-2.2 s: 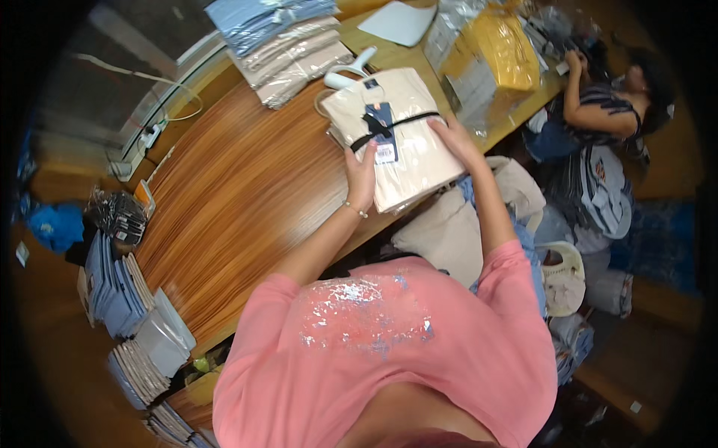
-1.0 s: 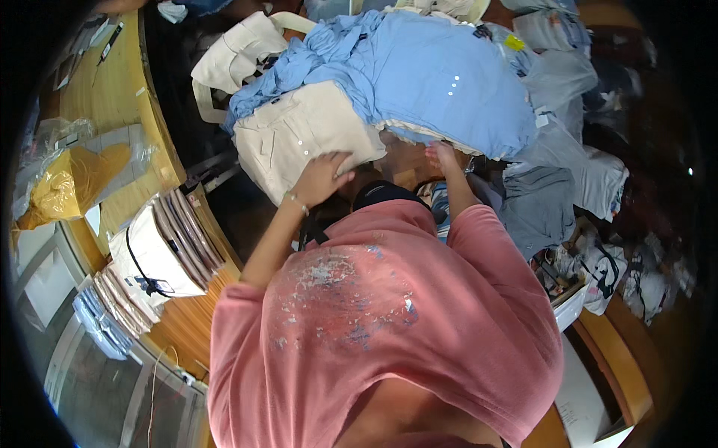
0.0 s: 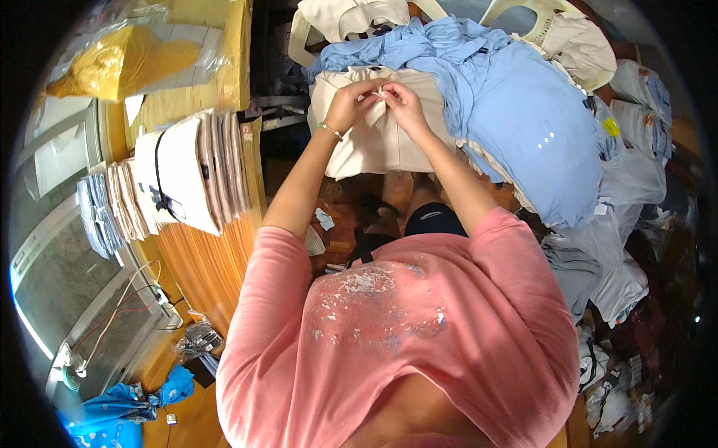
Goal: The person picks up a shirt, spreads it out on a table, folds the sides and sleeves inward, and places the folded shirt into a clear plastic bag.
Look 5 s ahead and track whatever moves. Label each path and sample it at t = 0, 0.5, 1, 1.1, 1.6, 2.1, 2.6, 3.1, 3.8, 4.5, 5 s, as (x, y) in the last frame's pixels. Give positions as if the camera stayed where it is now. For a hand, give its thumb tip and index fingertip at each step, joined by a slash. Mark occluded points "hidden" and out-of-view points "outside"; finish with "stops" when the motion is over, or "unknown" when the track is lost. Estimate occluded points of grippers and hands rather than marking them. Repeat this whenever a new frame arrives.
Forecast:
cream button-front shirt: (379, 123) (314, 144) (355, 192) (359, 188) (364, 171) (362, 168) (356, 174) (445, 163) (384, 147) (223, 332) (249, 293)
left hand: (379, 99)/(381, 87) (186, 112)/(176, 105) (307, 173)/(297, 164) (321, 172)/(315, 163) (339, 181)/(336, 172) (343, 180)/(340, 172) (395, 246)/(399, 240) (380, 179)/(370, 143) (342, 202)/(343, 190) (207, 355)/(198, 361) (260, 326)/(257, 331)
right hand: (380, 92)/(379, 91) (322, 125)/(335, 94) (364, 162)/(368, 147) (371, 162)/(379, 149) (386, 171)/(390, 162) (390, 171)/(395, 165) (384, 151)/(365, 132) (521, 172)/(494, 125) (497, 150)/(497, 147) (110, 267)/(98, 259) (223, 223)/(220, 209)

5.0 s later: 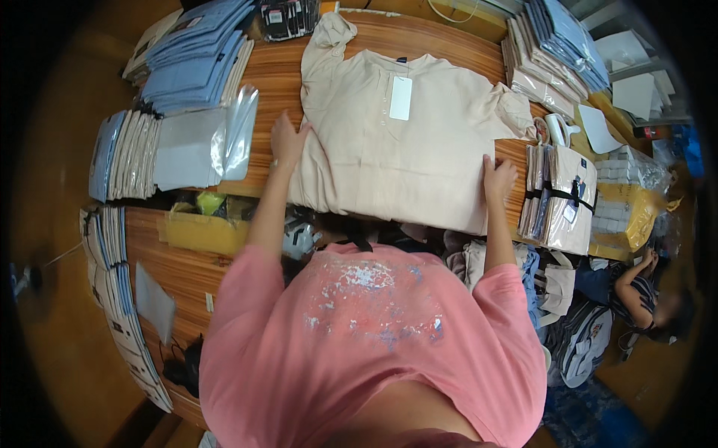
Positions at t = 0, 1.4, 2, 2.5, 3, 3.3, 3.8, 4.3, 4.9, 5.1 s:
cream button-front shirt: (395, 146) (386, 142) (390, 150) (390, 152) (394, 146) (391, 145) (404, 141) (406, 132) (447, 135) (527, 83)
left hand: (313, 127)/(297, 115) (274, 173)/(273, 166) (384, 106)/(380, 103) (384, 106)/(379, 104) (343, 92)/(334, 82) (307, 92)/(301, 87) (316, 94)/(314, 92) (331, 70)/(332, 65) (376, 13)/(378, 6) outside
right hand: (485, 158)/(495, 159) (497, 179)/(498, 176) (402, 106)/(400, 105) (397, 106)/(398, 102) (458, 101)/(462, 94) (488, 110)/(493, 106) (505, 141)/(503, 139) (524, 166)/(519, 161) (581, 179)/(580, 170) (680, 192)/(684, 183)

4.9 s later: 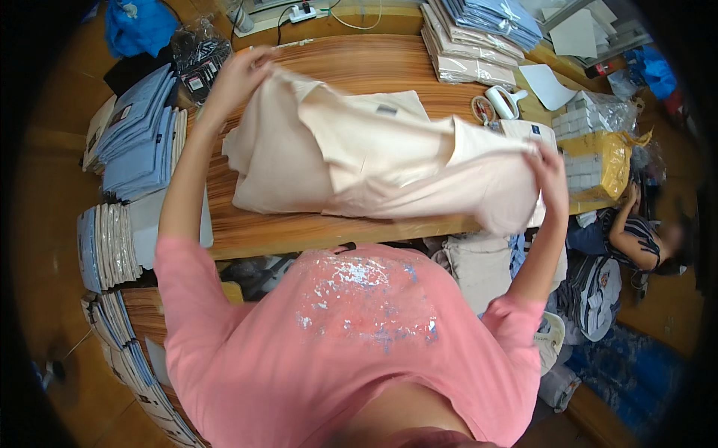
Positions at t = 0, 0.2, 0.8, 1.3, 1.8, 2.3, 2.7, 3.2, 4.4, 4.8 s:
cream button-front shirt: (376, 157) (438, 77) (300, 119) (313, 143) (332, 166) (324, 157) (333, 153) (338, 150) stops
left hand: (274, 60)/(274, 51) outside (209, 98)/(202, 86) (266, 211)/(256, 194) (276, 207)/(262, 195) (242, 174)/(232, 159) (240, 115)/(234, 102) (219, 204)/(210, 190) (219, 188)/(209, 175) (228, 200)/(206, 185)
right hand: (533, 152)/(530, 142) (648, 130)/(650, 118) (306, 197)/(303, 173) (427, 184)/(428, 164) (339, 115)/(332, 100) (403, 92)/(400, 80) (399, 81)/(404, 65) (443, 180)/(455, 159) (319, 136)/(321, 120) (310, 152)/(314, 134)

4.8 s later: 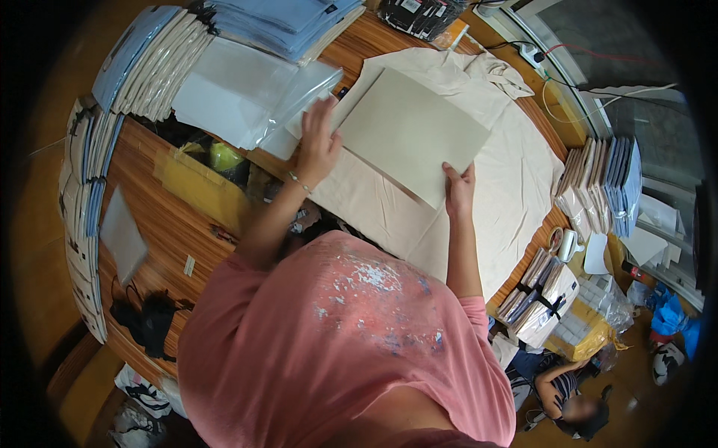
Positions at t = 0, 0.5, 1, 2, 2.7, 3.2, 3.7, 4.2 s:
cream button-front shirt: (471, 190) (471, 190) (471, 190) (434, 187) (460, 160) (465, 164) (463, 167) (456, 166)
gray-green cardboard sheet: (413, 134) (390, 132) (390, 132) (370, 133) stops
left hand: (343, 135)/(337, 101) (357, 165)/(365, 142) (358, 165)/(361, 142) (298, 203)/(307, 201) (436, 149)/(448, 142) (435, 145)/(442, 141) stops
right hand: (445, 165)/(456, 151) (430, 165)/(448, 150) (426, 167)/(443, 148) (471, 297)/(468, 300) (541, 244)/(538, 241) (512, 239)/(525, 239) (508, 254)/(514, 256) (511, 268)/(520, 266)

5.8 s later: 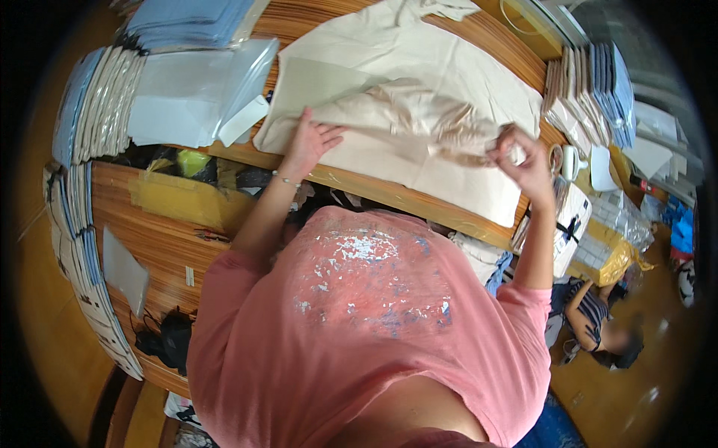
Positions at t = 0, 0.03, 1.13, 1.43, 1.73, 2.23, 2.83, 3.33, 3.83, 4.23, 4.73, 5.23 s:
cream button-front shirt: (404, 112) (405, 114) (425, 120) (410, 113) (422, 117) (395, 130) (378, 129) (398, 144) (404, 139) (404, 139) (400, 136) (387, 132)
left hand: (308, 107)/(333, 113) (309, 108)/(332, 113) (272, 114)/(242, 97) (375, 12)/outside (358, 12)/(352, 5) (310, 158)/(313, 144) (303, 70)/(315, 68) (359, 117)/(341, 117) (320, 80)/(319, 68) (458, 173)/(459, 164) (478, 161)/(472, 150) (464, 191)/(475, 168)
right hand: (501, 155)/(496, 148) (496, 164)/(492, 154) (504, 178)/(501, 164) (528, 95)/(529, 89) (555, 141)/(554, 135) (484, 141)/(477, 123) (348, 116)/(329, 103) (459, 184)/(452, 170) (486, 163)/(485, 163) (507, 189)/(523, 190) (497, 182)/(497, 160) (484, 171)/(485, 158)

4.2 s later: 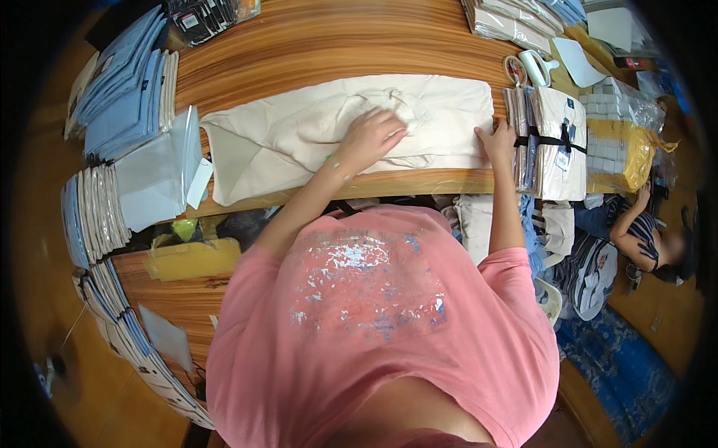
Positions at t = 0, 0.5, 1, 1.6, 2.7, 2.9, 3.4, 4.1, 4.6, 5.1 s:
cream button-front shirt: (353, 129) (337, 129) (327, 132) (324, 139) (337, 127) (334, 129) (335, 128) (331, 123) (327, 121) (335, 123)
left hand: (398, 136)/(396, 127) (414, 114)/(409, 106) (420, 151)/(415, 121) (397, 170)/(400, 164) (255, 141)/(252, 137) (253, 142)/(250, 139) (254, 142)/(253, 141) (258, 133)/(255, 139) (266, 137)/(251, 144) (261, 127)/(249, 130)
right hand: (480, 127)/(498, 120) (447, 125)/(439, 102) (439, 120)/(432, 107) (442, 122)/(432, 123) (321, 69)/(329, 66) (315, 70)/(325, 73) (308, 64)/(306, 65) (301, 60)/(298, 60) (297, 62)/(293, 61) (310, 61)/(317, 52)

